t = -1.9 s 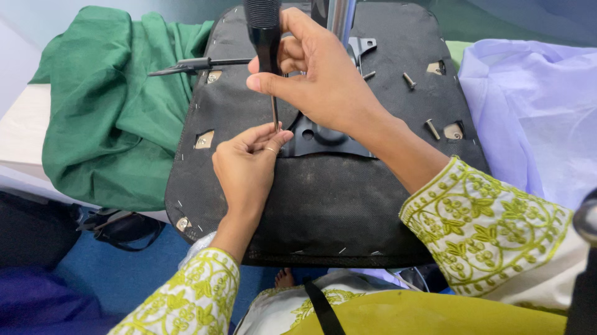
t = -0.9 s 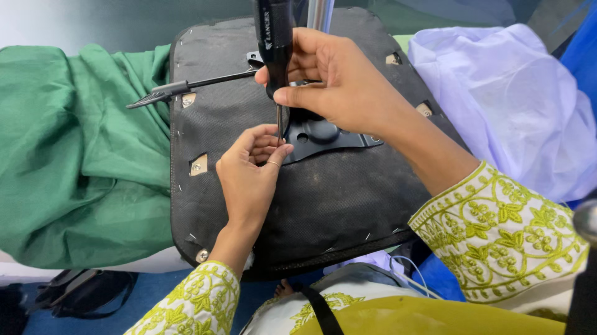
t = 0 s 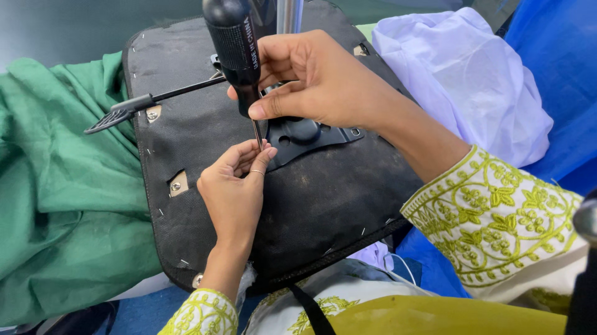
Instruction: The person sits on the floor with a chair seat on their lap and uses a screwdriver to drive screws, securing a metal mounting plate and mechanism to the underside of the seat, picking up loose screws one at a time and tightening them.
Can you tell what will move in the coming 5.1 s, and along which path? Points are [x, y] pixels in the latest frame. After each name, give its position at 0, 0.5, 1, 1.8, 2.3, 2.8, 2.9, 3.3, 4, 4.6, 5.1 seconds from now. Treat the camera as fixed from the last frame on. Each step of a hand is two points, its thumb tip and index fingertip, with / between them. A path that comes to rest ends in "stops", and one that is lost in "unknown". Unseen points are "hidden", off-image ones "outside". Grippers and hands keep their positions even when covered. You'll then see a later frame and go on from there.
black-handled screwdriver: [242, 70] [255, 65] [242, 67] [235, 67] [258, 71] [256, 76] [259, 76] [253, 81] [253, 78] [231, 74] [239, 71]
silver screw: [267, 153] [268, 159] [268, 160] [268, 162] [262, 160] [269, 165] [270, 165] [272, 163] [276, 159] [274, 156] [280, 152]
right hand: [251, 119]/[230, 85] [253, 111]/[233, 50] [237, 120]/[253, 81] [231, 110]/[227, 82] [246, 115]/[247, 91] [253, 119]/[233, 54] [250, 119]/[242, 56] [244, 125]/[235, 65] [253, 114]/[239, 35] [245, 111]/[229, 51] [252, 112]/[237, 54]

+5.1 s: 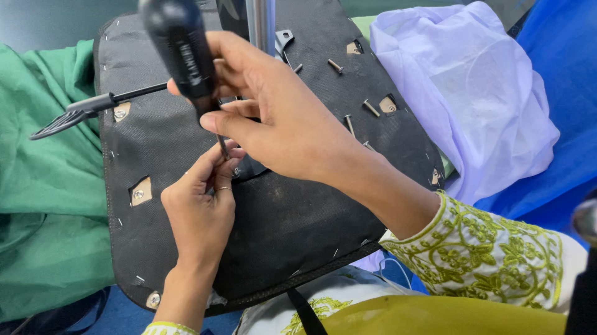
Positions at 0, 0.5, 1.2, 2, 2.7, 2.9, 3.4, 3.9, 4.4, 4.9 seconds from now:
black-handled screwdriver: [195, 74] [188, 77] [181, 83] [173, 84] [167, 88] [185, 84] [177, 87] [187, 90] [164, 90] [156, 88]
left hand: [232, 158]/[232, 143] [235, 158]/[229, 144] [234, 159]/[228, 150] [240, 164]/[230, 149] [231, 157]/[226, 151] [235, 159]/[227, 147] [239, 159]/[225, 139] [228, 161]/[228, 159] [227, 157]/[227, 155] [228, 155]/[227, 142]
right hand: [204, 127]/[183, 59] [202, 134]/[174, 46] [204, 143]/[197, 98] [196, 141]/[166, 75] [203, 144]/[172, 70] [200, 146]/[191, 86] [201, 135]/[183, 72] [206, 139]/[169, 59] [202, 140]/[168, 73] [191, 125]/[155, 54]

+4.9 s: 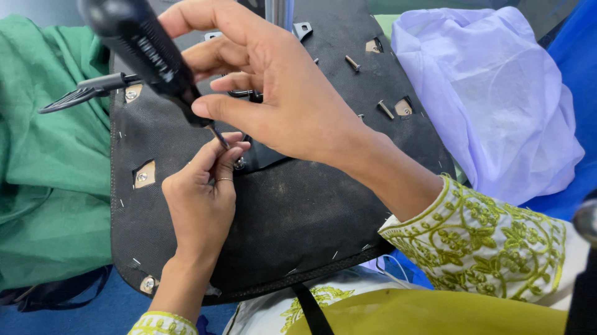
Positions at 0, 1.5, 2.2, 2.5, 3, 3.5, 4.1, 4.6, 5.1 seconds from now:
black-handled screwdriver: [166, 73] [214, 71] [202, 78] [198, 78] [171, 77] [192, 67] [193, 68] [214, 66] [213, 65]
silver screw: [240, 164] [232, 173] [237, 180] [234, 178] [244, 174] hidden hidden hidden hidden
left hand: [235, 147]/[235, 134] [228, 151]/[236, 132] [234, 158]/[236, 141] [231, 158]/[231, 139] [234, 157]/[226, 139] [238, 158]/[229, 141] [237, 163]/[230, 137] [237, 163]/[232, 139] [244, 160]/[234, 146]
right hand: [199, 114]/[167, 37] [212, 110]/outside [210, 123]/[156, 25] [200, 135]/[196, 72] [189, 132]/[194, 85] [189, 128]/[213, 80] [199, 123]/[208, 61] [213, 118]/[175, 45] [193, 117]/[185, 49]

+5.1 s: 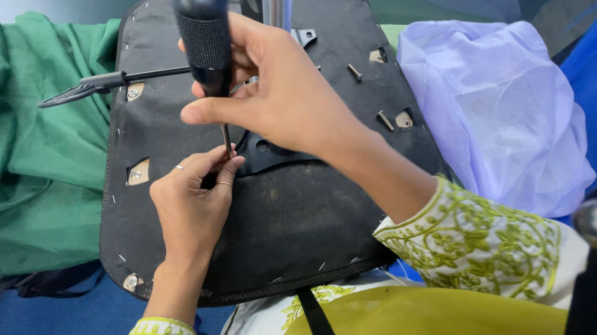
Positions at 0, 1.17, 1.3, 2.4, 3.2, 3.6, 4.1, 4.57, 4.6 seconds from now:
black-handled screwdriver: [212, 65] [166, 77] [172, 75] [224, 70] [220, 62] [222, 71] [200, 58] [192, 72] [192, 71]
silver screw: hidden [237, 180] [241, 179] [224, 173] hidden hidden hidden [236, 170] [237, 171]
left hand: [238, 159]/[230, 145] [233, 161]/[232, 146] [237, 164]/[233, 147] [232, 159]/[230, 143] [241, 156]/[235, 143] [236, 153]/[229, 134] [230, 153]/[229, 128] [239, 157]/[235, 143] [239, 157]/[235, 144]
right hand: [184, 114]/[181, 49] [205, 131]/[167, 45] [193, 132]/[161, 61] [210, 128]/[182, 52] [182, 112]/[188, 71] [190, 129]/[178, 86] [182, 106]/[161, 41] [191, 129]/[190, 71] [188, 129]/[187, 75]

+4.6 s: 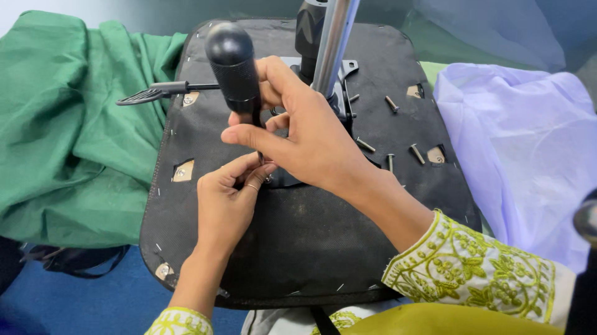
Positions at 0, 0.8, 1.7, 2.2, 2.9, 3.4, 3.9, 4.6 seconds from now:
black-handled screwdriver: [241, 88] [251, 85] [278, 105] [271, 125] [261, 105] [267, 97] [268, 89] [241, 101]
left hand: [269, 167]/[267, 154] [276, 171]/[265, 156] [282, 175]/[278, 155] [273, 181]/[285, 158] [277, 178]/[272, 172] [277, 172]/[269, 164] [275, 171]/[267, 157] [268, 174]/[267, 162]
right hand: [233, 138]/[239, 93] [251, 139]/[257, 91] [268, 144]/[255, 88] [280, 174]/[248, 82] [257, 160]/[260, 105] [263, 152]/[265, 101] [276, 132]/[260, 83] [272, 150]/[247, 96]

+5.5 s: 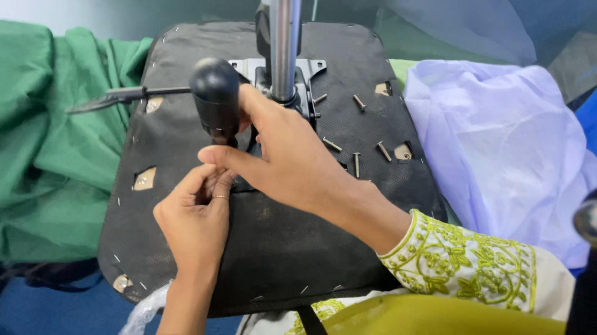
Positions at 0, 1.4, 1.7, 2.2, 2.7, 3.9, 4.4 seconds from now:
black-handled screwdriver: [219, 110] [192, 121] [179, 108] [199, 110] [209, 106] [218, 109] [205, 107]
left hand: [228, 171]/[219, 169] [220, 170]/[222, 151] [218, 166]/[220, 154] [224, 169]/[220, 156] [229, 174]/[225, 172] [222, 172]/[220, 158] [220, 170]/[221, 159]
right hand: [203, 153]/[216, 113] [146, 150]/[179, 121] [180, 143]/[166, 90] [173, 147]/[175, 111] [187, 159]/[190, 128] [197, 158]/[186, 129] [197, 150]/[184, 101]

